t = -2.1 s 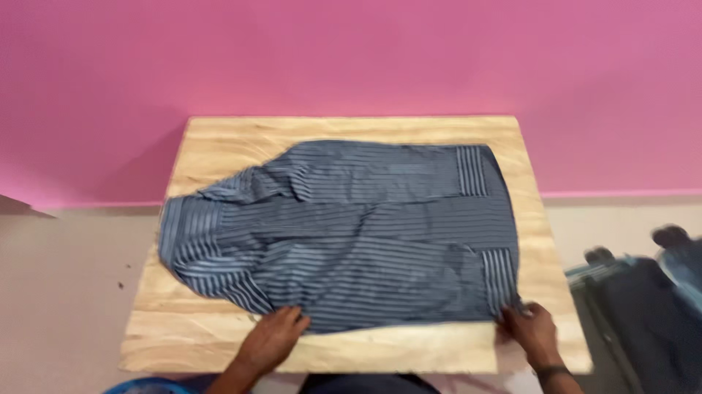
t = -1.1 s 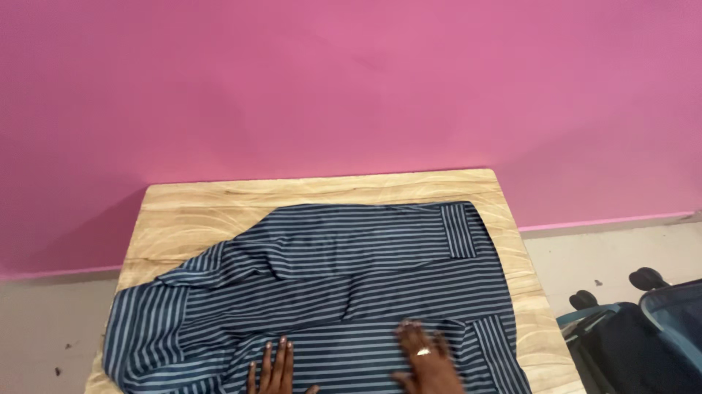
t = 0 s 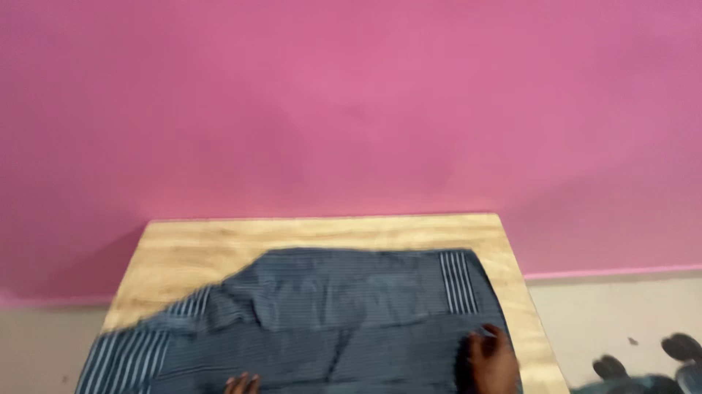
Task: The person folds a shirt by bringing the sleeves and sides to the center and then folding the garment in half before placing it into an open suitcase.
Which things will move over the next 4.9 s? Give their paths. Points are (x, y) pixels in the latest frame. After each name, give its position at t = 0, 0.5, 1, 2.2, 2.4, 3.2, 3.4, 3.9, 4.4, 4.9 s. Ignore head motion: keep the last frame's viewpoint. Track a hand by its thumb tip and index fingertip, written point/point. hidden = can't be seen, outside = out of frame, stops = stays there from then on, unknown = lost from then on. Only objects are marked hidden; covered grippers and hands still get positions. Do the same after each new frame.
blue striped shirt: (324, 334) (341, 302) (341, 302) (339, 291) (341, 296) (337, 365) (327, 379) (335, 366) (325, 368) outside
left hand: (268, 372)/(263, 355) (246, 300)/(228, 278) (259, 309)/(241, 282) (298, 272)/(280, 247) (330, 276)/(319, 250) outside outside outside/(253, 386) outside outside/(357, 387)
right hand: (465, 332)/(477, 319) (451, 287)/(473, 290) (465, 280)/(475, 278) (408, 259)/(426, 234) (348, 271)/(365, 242) outside/(446, 385) outside (394, 381)/(407, 340) outside/(404, 363) outside/(384, 377)

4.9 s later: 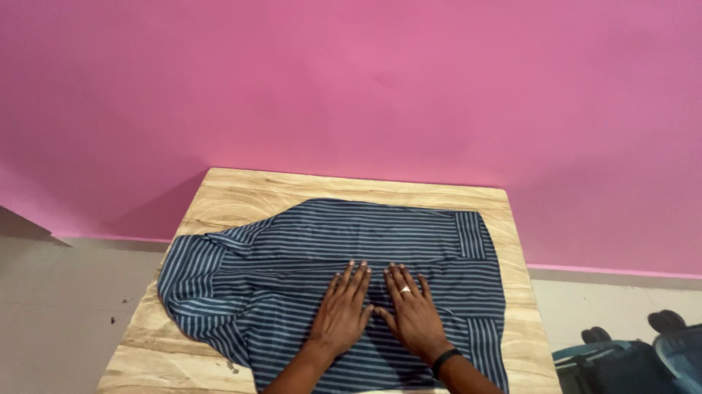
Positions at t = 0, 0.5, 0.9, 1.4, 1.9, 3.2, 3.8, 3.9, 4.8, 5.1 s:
blue striped shirt: (342, 293) (345, 290) (343, 288) (342, 293) (340, 292) (342, 279) (330, 268) (330, 267) (341, 248) (353, 243)
left hand: (373, 306)/(367, 271) (376, 327)/(368, 289) (376, 334)/(368, 296) (361, 338)/(354, 306) (279, 378)/(258, 357) (279, 338)/(285, 318) (283, 278)/(278, 264) (286, 282)/(281, 267) (342, 272)/(346, 256) (321, 203)/(313, 180)
right hand: (376, 308)/(388, 271) (384, 330)/(395, 295) (383, 334)/(396, 296) (413, 330)/(417, 312) (471, 381)/(459, 352) (483, 339)/(481, 323) (472, 294)/(478, 294) (471, 288)/(476, 286) (415, 271)/(419, 255) (455, 217)/(456, 188)

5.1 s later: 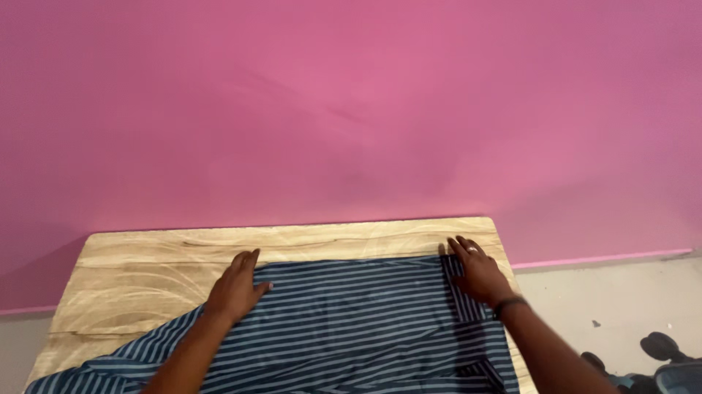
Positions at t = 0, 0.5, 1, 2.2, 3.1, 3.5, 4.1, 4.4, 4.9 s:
blue striped shirt: (324, 337) (304, 361) outside (335, 362) (393, 365) (413, 361) (446, 357) (436, 362) (407, 363)
left hand: (269, 280)/(253, 244) (259, 311)/(260, 286) (238, 384)/(258, 365) (346, 359)/(323, 320) (491, 344)/(494, 338) (508, 359)/(511, 350) (492, 312)/(491, 310) (499, 309)/(502, 309) (481, 375)/(469, 337)
right hand: (453, 276)/(450, 236) (481, 285)/(479, 279) (499, 337)/(483, 324) (415, 332)/(437, 299) (517, 358)/(519, 355) (520, 344)/(519, 347) (512, 343)/(517, 343) (519, 343)/(522, 347) (494, 363)/(499, 333)

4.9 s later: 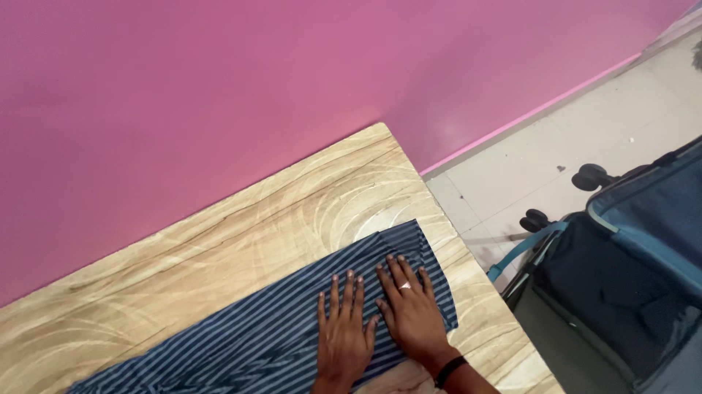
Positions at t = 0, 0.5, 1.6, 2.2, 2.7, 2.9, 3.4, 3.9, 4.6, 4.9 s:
blue striped shirt: (285, 334) (278, 351) outside outside outside outside outside outside outside outside
left hand: (373, 311)/(356, 278) (375, 239)/(377, 204) (198, 349)/(222, 339) outside/(244, 352) (297, 361)/(273, 335) (302, 336)/(270, 308) (138, 368)/(146, 347) outside/(68, 389) outside outside
right hand: (378, 298)/(379, 265) (422, 320)/(427, 316) outside outside/(247, 353) (324, 384)/(338, 362) outside/(314, 364) outside outside outside outside

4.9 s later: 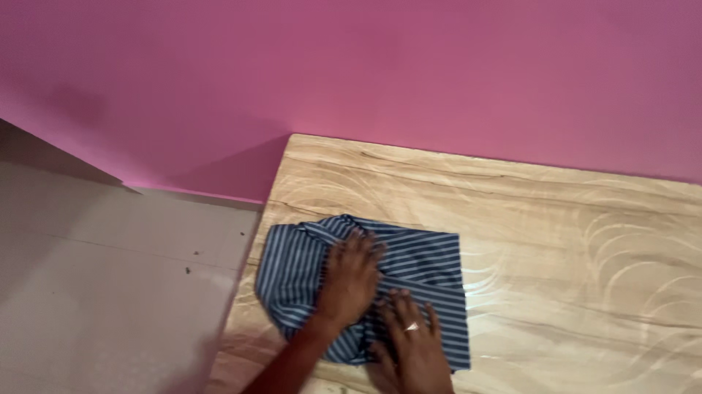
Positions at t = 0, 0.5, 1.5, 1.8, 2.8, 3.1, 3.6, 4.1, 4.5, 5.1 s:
blue striped shirt: (364, 293) (408, 291) (456, 262) (452, 260) (469, 248) (469, 244) (485, 238) (465, 238) (463, 243) (469, 238)
left hand: (378, 273)/(380, 244) (338, 309)/(352, 286) (398, 227)/(400, 245) (405, 221)/(394, 229) (474, 259)/(461, 242) (466, 244)/(464, 240) (451, 247)/(449, 212) (393, 219)/(385, 220) (399, 230)/(392, 234) (525, 216)/(515, 206)
right hand: (379, 333)/(391, 294) (455, 347)/(425, 312) (523, 297)/(511, 301) (522, 289)/(518, 283) (501, 267)/(501, 242) (512, 241)/(502, 226) (529, 252)/(548, 225) (464, 207)/(468, 206) (432, 194)/(440, 195) (532, 256)/(552, 238)

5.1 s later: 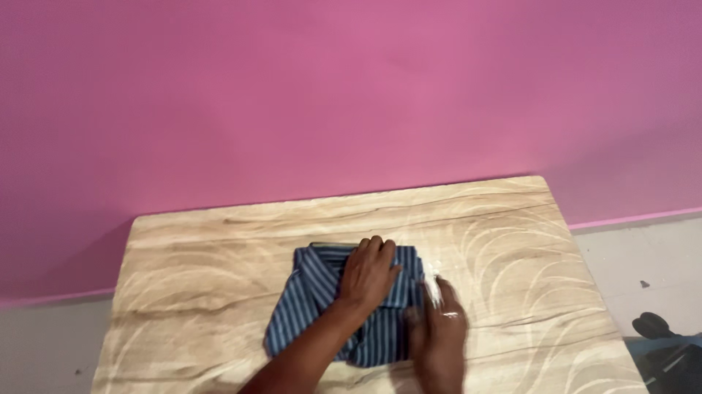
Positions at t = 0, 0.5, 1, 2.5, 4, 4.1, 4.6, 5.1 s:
blue striped shirt: (349, 306) (364, 307) (347, 312) (348, 310) (352, 301) (354, 302) (348, 295) (355, 303)
left hand: (399, 267)/(389, 257) (313, 264)/(297, 248) (309, 353)/(309, 348) (346, 338)/(340, 327) (359, 282)/(350, 274) (357, 289)/(352, 270) (367, 296)/(369, 261) (314, 285)/(276, 277)
right hand: (410, 312)/(423, 288) (425, 314)/(441, 306) (381, 337)/(366, 324) (367, 321)/(346, 301) (365, 372)/(364, 329) (373, 360)/(372, 322) (367, 298)/(377, 261) (393, 290)/(428, 282)

